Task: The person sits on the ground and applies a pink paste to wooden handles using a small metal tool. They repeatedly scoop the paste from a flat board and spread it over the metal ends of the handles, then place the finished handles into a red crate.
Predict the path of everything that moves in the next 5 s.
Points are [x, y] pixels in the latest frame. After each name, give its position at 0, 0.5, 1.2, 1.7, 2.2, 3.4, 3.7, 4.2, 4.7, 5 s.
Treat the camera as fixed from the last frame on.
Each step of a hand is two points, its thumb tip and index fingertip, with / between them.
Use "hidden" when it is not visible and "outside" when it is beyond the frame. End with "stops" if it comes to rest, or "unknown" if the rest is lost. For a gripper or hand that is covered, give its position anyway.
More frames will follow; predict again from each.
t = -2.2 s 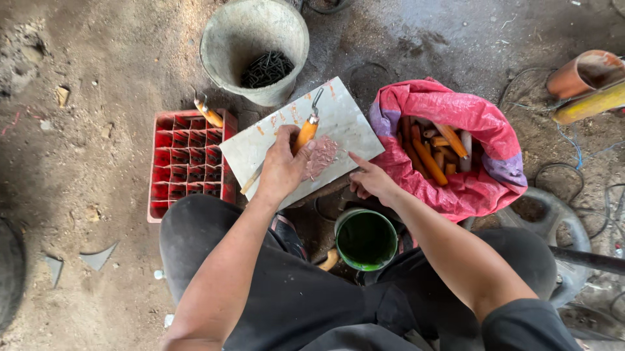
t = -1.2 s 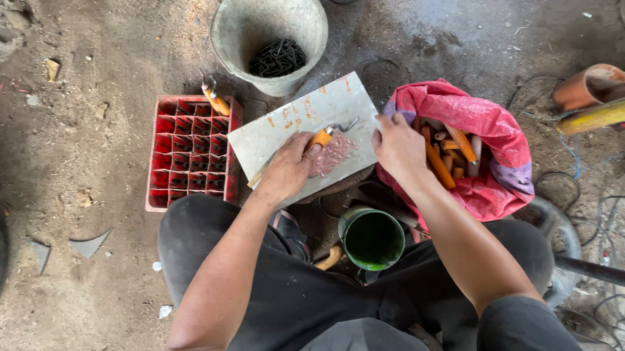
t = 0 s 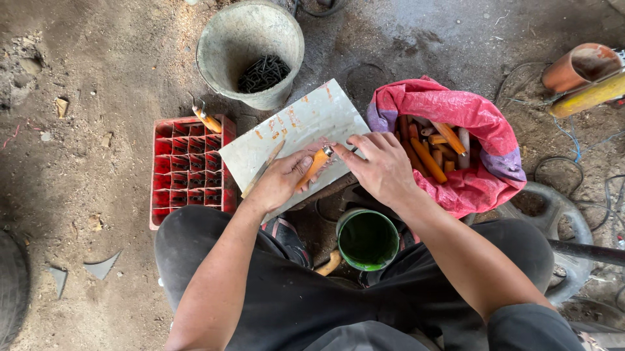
orange wooden handle with metal collar: [312, 168] [310, 176] [294, 194] [261, 173] [265, 157] [281, 152] [291, 150] [295, 150] [305, 168] [309, 178]
hooked metal blade: [343, 148] [346, 159] [335, 170] [341, 149] [332, 155] [336, 146] [335, 147] [343, 143] [340, 156] [338, 170]
left hand: [309, 159]/[322, 155] [325, 187]/[328, 165] [306, 181]/[318, 181] [272, 180]/[254, 171] [274, 162]/[260, 154] [287, 159]/[280, 145] [293, 158]/[291, 141] [297, 158]/[294, 139] [305, 172]/[308, 158] [309, 177]/[316, 168]
right hand: [350, 159]/[334, 146] [341, 168]/[345, 159] [334, 179]/[341, 175] [343, 151]/[347, 158] [332, 157]/[332, 169] [346, 148]/[346, 161] [345, 148]/[347, 163] [352, 146]/[350, 161] [346, 165]/[359, 164] [335, 181]/[348, 178]

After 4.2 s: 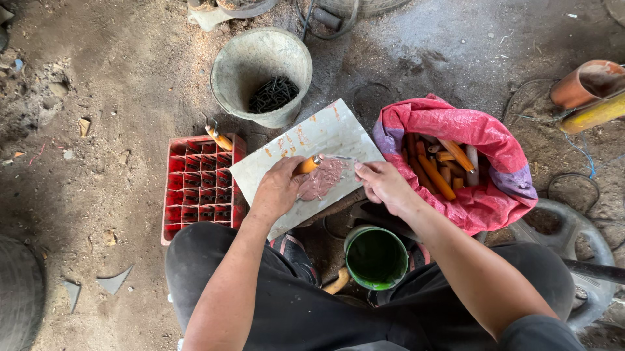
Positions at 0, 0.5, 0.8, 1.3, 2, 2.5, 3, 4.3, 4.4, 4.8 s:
orange wooden handle with metal collar: [303, 168] [312, 186] [316, 196] [315, 217] [315, 221] [314, 223] [315, 212] [280, 175] [284, 172] [298, 171]
hooked metal blade: [350, 161] [346, 174] [345, 188] [358, 199] [354, 206] [360, 203] [347, 203] [344, 174] [343, 168] [339, 159]
left hand: [305, 176]/[301, 158] [312, 190]/[316, 176] [317, 195]/[323, 186] [322, 208]/[331, 210] [323, 204]/[335, 207] [327, 203]/[336, 219] [322, 190]/[325, 202] [285, 183]/[277, 170] [287, 181]/[281, 167] [297, 182]/[299, 161]
right hand: [359, 164]/[357, 179] [353, 183]/[366, 182] [342, 199]/[355, 196] [366, 210]/[382, 206] [353, 218]/[367, 212] [367, 215]/[383, 207] [345, 213]/[359, 209] [345, 174]/[351, 189] [350, 172]/[353, 185] [353, 163]/[357, 181]

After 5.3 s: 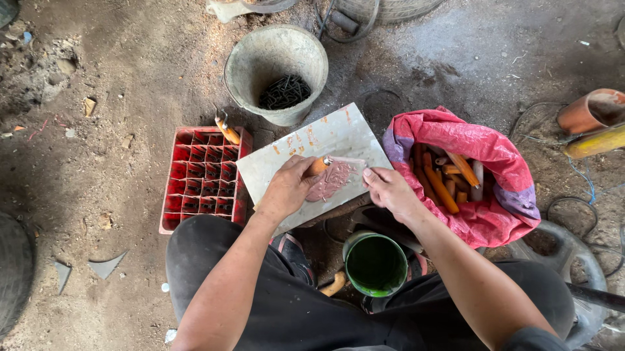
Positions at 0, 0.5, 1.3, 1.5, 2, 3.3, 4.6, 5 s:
orange wooden handle with metal collar: [312, 169] [321, 189] [320, 223] [325, 217] [328, 217] [332, 218] [349, 187] [352, 186]
hooked metal blade: [355, 162] [352, 179] [367, 210] [368, 207] [363, 211] [369, 211] [338, 127] [338, 127]
left hand: [316, 177]/[314, 159] [322, 198]/[326, 180] [333, 214]/[344, 218] [337, 206]/[348, 212] [338, 206]/[346, 212] [341, 220]/[345, 214] [347, 163]/[338, 158] [345, 172]/[322, 137]
right hand: [366, 169]/[365, 186] [357, 192]/[370, 191] [375, 219]/[390, 212] [374, 216]/[391, 211] [362, 222]/[379, 218] [371, 224]/[386, 216] [339, 198]/[337, 197] [338, 203]/[345, 193]

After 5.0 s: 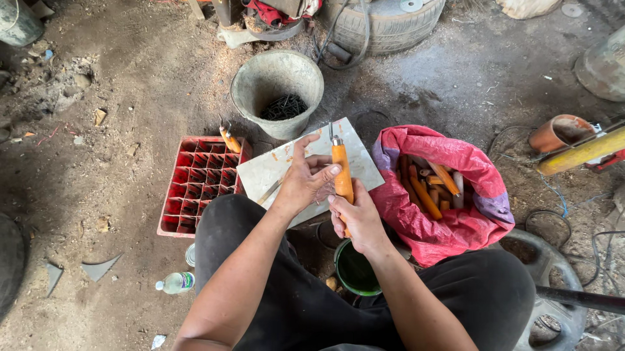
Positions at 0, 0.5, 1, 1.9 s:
orange wooden handle with metal collar: [343, 182] [328, 195] [325, 197] [330, 205]
hooked metal blade: [331, 130] [307, 140] [309, 143] [317, 146]
left hand: [337, 168]/[317, 140] [337, 170]/[321, 153] [339, 182]/[322, 160] [346, 186]/[330, 164]
right hand: [330, 196]/[337, 189] [339, 195]/[321, 195] [333, 204]/[318, 204] [341, 205]/[322, 210]

